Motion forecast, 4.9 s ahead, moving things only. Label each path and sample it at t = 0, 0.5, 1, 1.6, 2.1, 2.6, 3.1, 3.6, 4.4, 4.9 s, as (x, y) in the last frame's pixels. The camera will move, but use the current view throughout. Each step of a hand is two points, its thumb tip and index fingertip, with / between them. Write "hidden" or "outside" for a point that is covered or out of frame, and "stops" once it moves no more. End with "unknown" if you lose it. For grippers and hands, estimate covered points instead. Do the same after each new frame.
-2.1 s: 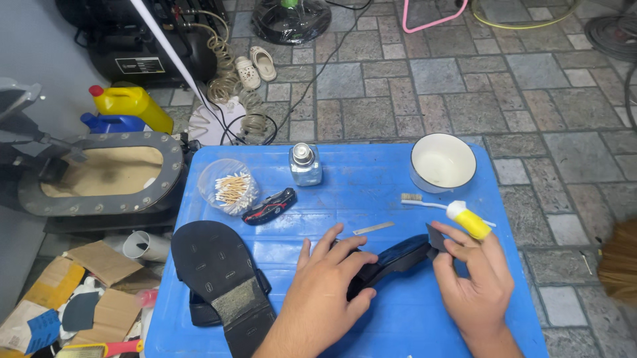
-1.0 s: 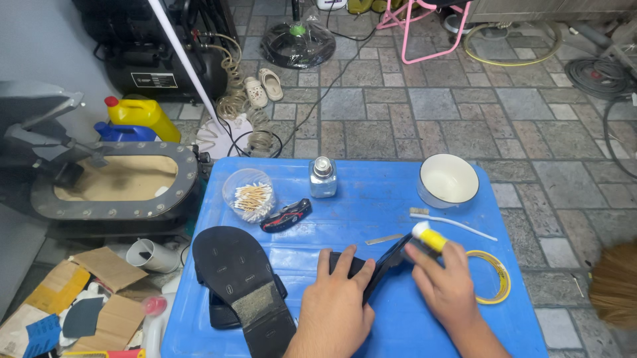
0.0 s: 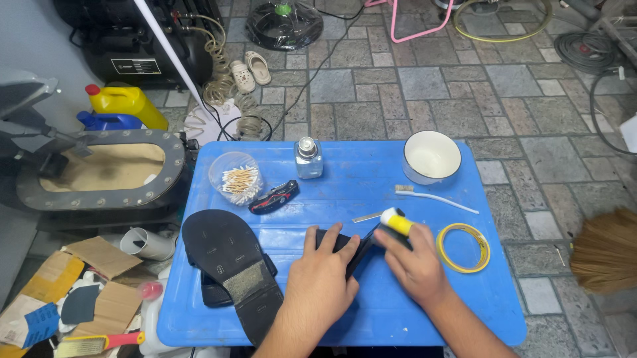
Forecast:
black slide sandal: (351, 268) (352, 265) (357, 261) (376, 269) (338, 294) (342, 289) (357, 278) (357, 277) (358, 281) (358, 283)
small dark gray sandpaper piece: (393, 238) (395, 238) (396, 239) (401, 249) (392, 249) (393, 238) (393, 237) (403, 234) (427, 248) (401, 258)
left hand: (348, 281)/(356, 233) (348, 277)/(356, 234) (344, 281)/(359, 237) (380, 288)/(383, 246) (425, 329)/(414, 279) (406, 309)/(392, 273) (360, 301)/(362, 242) (347, 298)/(356, 245) (347, 306)/(358, 248) (347, 308)/(359, 251)
right hand: (390, 244)/(383, 225) (391, 244)/(382, 226) (386, 252)/(386, 230) (394, 260)/(392, 245) (386, 259)/(383, 244) (386, 257)/(382, 240) (387, 256)/(385, 237) (402, 253)/(398, 235) (438, 242)/(430, 231) (397, 270)/(400, 252)

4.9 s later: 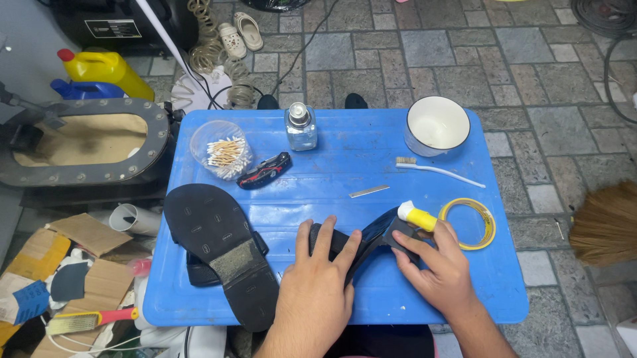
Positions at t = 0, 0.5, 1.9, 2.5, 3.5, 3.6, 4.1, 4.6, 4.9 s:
small dark gray sandpaper piece: (401, 235) (413, 220) (399, 229) (397, 226) (398, 221) (372, 248) (415, 211) (389, 229) (402, 218)
right hand: (397, 247)/(400, 229) (397, 242)/(398, 220) (396, 245)/(390, 225) (394, 251)/(388, 228) (393, 239)/(388, 218) (386, 255)/(380, 233) (402, 235)/(396, 213) (393, 247)/(386, 225) (395, 239)/(385, 217)

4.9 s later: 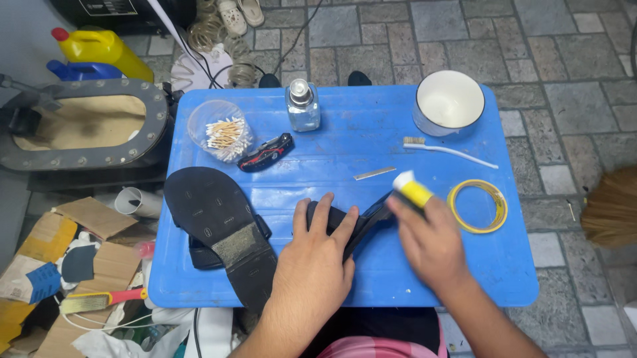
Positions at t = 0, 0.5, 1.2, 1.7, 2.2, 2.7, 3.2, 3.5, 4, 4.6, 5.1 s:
black slide sandal: (353, 242) (353, 244) (354, 242) (355, 242) (354, 245) (356, 245) (357, 243) (353, 243) (357, 243) (351, 242) (341, 223)
small dark gray sandpaper piece: (406, 204) (391, 218) (415, 200) (414, 196) (401, 212) (393, 217) (414, 194) (419, 210) (413, 199) (397, 227) (364, 222)
left hand: (345, 267)/(356, 208) (347, 265)/(357, 206) (345, 266)/(356, 207) (347, 267)/(357, 209) (345, 264)/(355, 207) (347, 263)/(355, 206) (349, 265)/(356, 208) (346, 264)/(356, 207) (348, 266)/(357, 208) (374, 250)/(352, 208) (354, 229)/(334, 202)
right hand: (399, 225)/(388, 203) (398, 228)/(390, 207) (400, 224)/(396, 206) (399, 223)/(398, 206) (393, 227)/(388, 210) (394, 223)/(389, 208) (401, 213)/(397, 200) (418, 212)/(421, 199) (411, 203)/(416, 182) (393, 230)/(404, 202) (375, 246)/(386, 215)

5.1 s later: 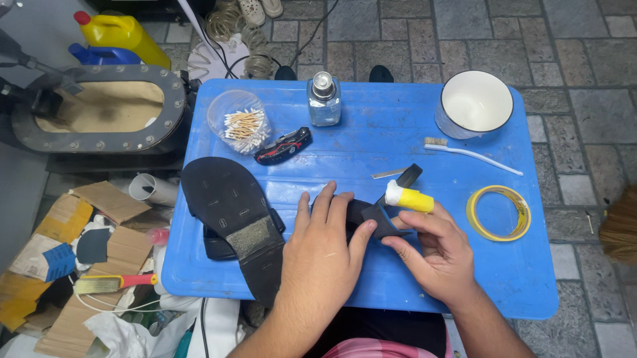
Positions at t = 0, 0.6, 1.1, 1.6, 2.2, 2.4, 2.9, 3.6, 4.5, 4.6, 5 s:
black slide sandal: (357, 221) (375, 229) (373, 231) (365, 228) (366, 229) (368, 227) (370, 226) (388, 228) stops
small dark gray sandpaper piece: (381, 221) (393, 216) (391, 218) (388, 215) (382, 220) (394, 224) (443, 202) (424, 215) (422, 216) (452, 189) (432, 209)
left hand: (371, 228)/(351, 198) (377, 238)/(376, 218) (375, 229)/(375, 210) (376, 224)/(371, 213) (377, 228)/(372, 216) (377, 231)/(373, 211) (364, 243)/(371, 206) (376, 250)/(383, 211) stops
right hand: (390, 245)/(404, 215) (395, 228)/(420, 190) (388, 235)/(393, 199) (385, 226)/(383, 211) (386, 224)/(384, 214) (398, 220)/(398, 213) (443, 207)/(448, 189) (419, 224)/(423, 204) (418, 219)/(420, 201) (427, 213)/(429, 196) (424, 217)/(425, 198)

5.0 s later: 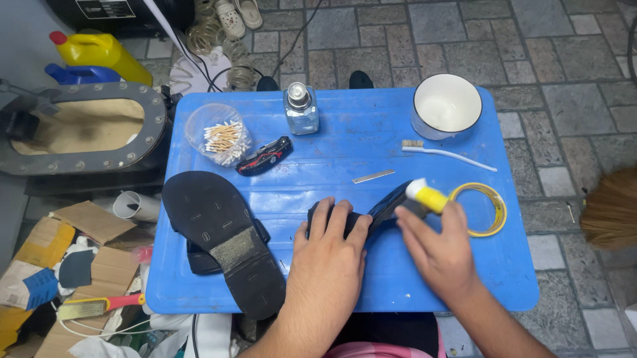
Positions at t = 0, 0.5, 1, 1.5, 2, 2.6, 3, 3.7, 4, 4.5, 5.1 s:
small dark gray sandpaper piece: (413, 209) (424, 193) (401, 207) (417, 192) (418, 195) (430, 199) (417, 202) (419, 202) (425, 204) (409, 215) (406, 217)
right hand: (406, 217)/(405, 198) (408, 217)/(409, 200) (398, 217)/(397, 197) (403, 210)/(404, 193) (401, 219)/(401, 202) (434, 204)/(435, 192) (407, 214)/(413, 197) (409, 212)/(415, 195) (407, 216)/(412, 199) (404, 223)/(404, 205) (403, 225)/(400, 204)

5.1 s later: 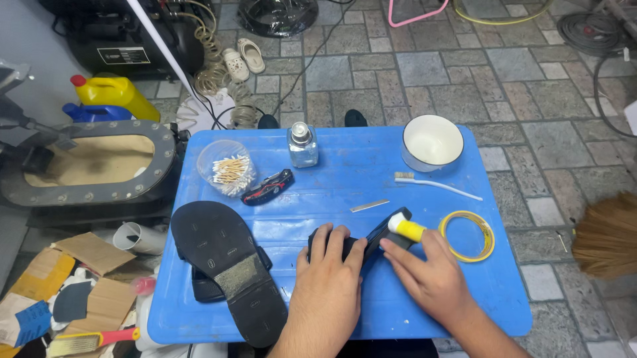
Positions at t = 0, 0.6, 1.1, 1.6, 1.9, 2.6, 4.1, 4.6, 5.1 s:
black slide sandal: (366, 261) (356, 272) (344, 279) (345, 278) (346, 277) (346, 278) (351, 274) (367, 270) (373, 273)
small dark gray sandpaper piece: (396, 242) (413, 228) (373, 265) (387, 236) (385, 240) (386, 241) (404, 266) (390, 257) (390, 265)
left hand: (355, 284)/(362, 238) (347, 302)/(354, 248) (328, 306)/(346, 252) (329, 306)/(345, 251) (330, 306)/(346, 251) (329, 306)/(347, 250) (357, 255)/(357, 235) (372, 259)/(369, 243) (374, 254)/(373, 246)
right hand: (394, 249)/(390, 230) (399, 243)/(398, 223) (368, 277)/(364, 258) (373, 260)/(368, 243) (370, 262)/(367, 247) (372, 263)/(369, 248) (417, 262)/(403, 263) (400, 254)/(396, 259) (396, 259)/(396, 266)

